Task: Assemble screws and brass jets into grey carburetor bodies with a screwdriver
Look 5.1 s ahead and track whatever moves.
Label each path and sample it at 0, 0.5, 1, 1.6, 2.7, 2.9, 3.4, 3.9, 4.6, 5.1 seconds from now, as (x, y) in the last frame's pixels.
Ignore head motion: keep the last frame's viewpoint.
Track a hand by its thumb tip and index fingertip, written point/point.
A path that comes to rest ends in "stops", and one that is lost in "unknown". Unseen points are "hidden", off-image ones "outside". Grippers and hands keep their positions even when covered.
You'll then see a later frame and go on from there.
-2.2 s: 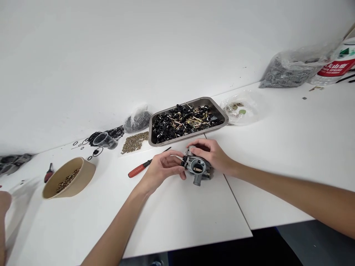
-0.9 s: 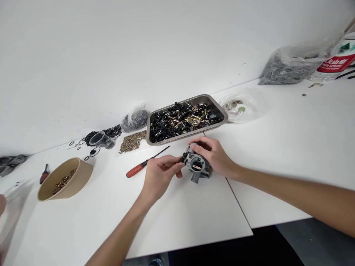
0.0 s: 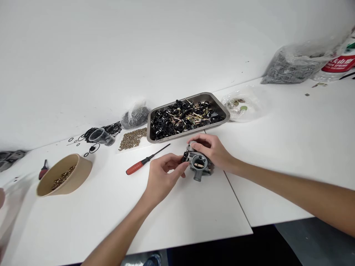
red-handled screwdriver: (144, 162) (144, 162) (144, 162) (144, 162) (145, 163) (144, 159) (109, 138) (99, 137) (105, 137) (103, 135)
left hand: (190, 162)/(186, 162) (189, 163)/(183, 162) (188, 161)/(185, 165) (182, 161)/(181, 162) (151, 163)/(145, 162) (150, 160)/(146, 159) (117, 138)/(109, 130) (99, 133)/(97, 136) (102, 131)/(101, 136) (96, 130)/(98, 135)

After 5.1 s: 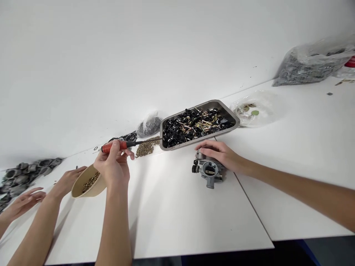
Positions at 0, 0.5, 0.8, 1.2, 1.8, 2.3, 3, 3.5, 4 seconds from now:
red-handled screwdriver: (126, 145) (162, 148) (161, 148) (161, 149) (161, 149) (162, 149) (196, 119) (181, 134) (181, 151)
left hand: (121, 140)/(122, 144) (154, 143)/(157, 144) (152, 143)/(157, 144) (153, 144)/(157, 144) (153, 144)/(157, 144) (156, 145)/(158, 146) (201, 114)/(196, 114) (193, 124)/(189, 136) (209, 137)/(192, 152)
right hand: (200, 149)/(196, 151) (200, 155)/(198, 150) (201, 155)/(199, 150) (200, 156)/(199, 151) (200, 154)/(200, 151) (201, 154)/(202, 153) (205, 153)/(208, 150) (205, 163)/(198, 152) (206, 186)/(191, 168)

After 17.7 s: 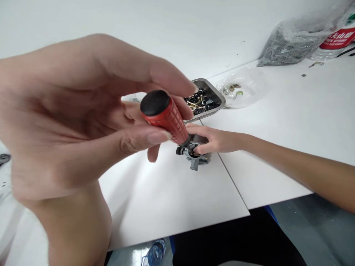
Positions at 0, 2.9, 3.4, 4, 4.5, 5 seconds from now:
red-handled screwdriver: hidden hidden hidden (165, 117) (172, 113) hidden

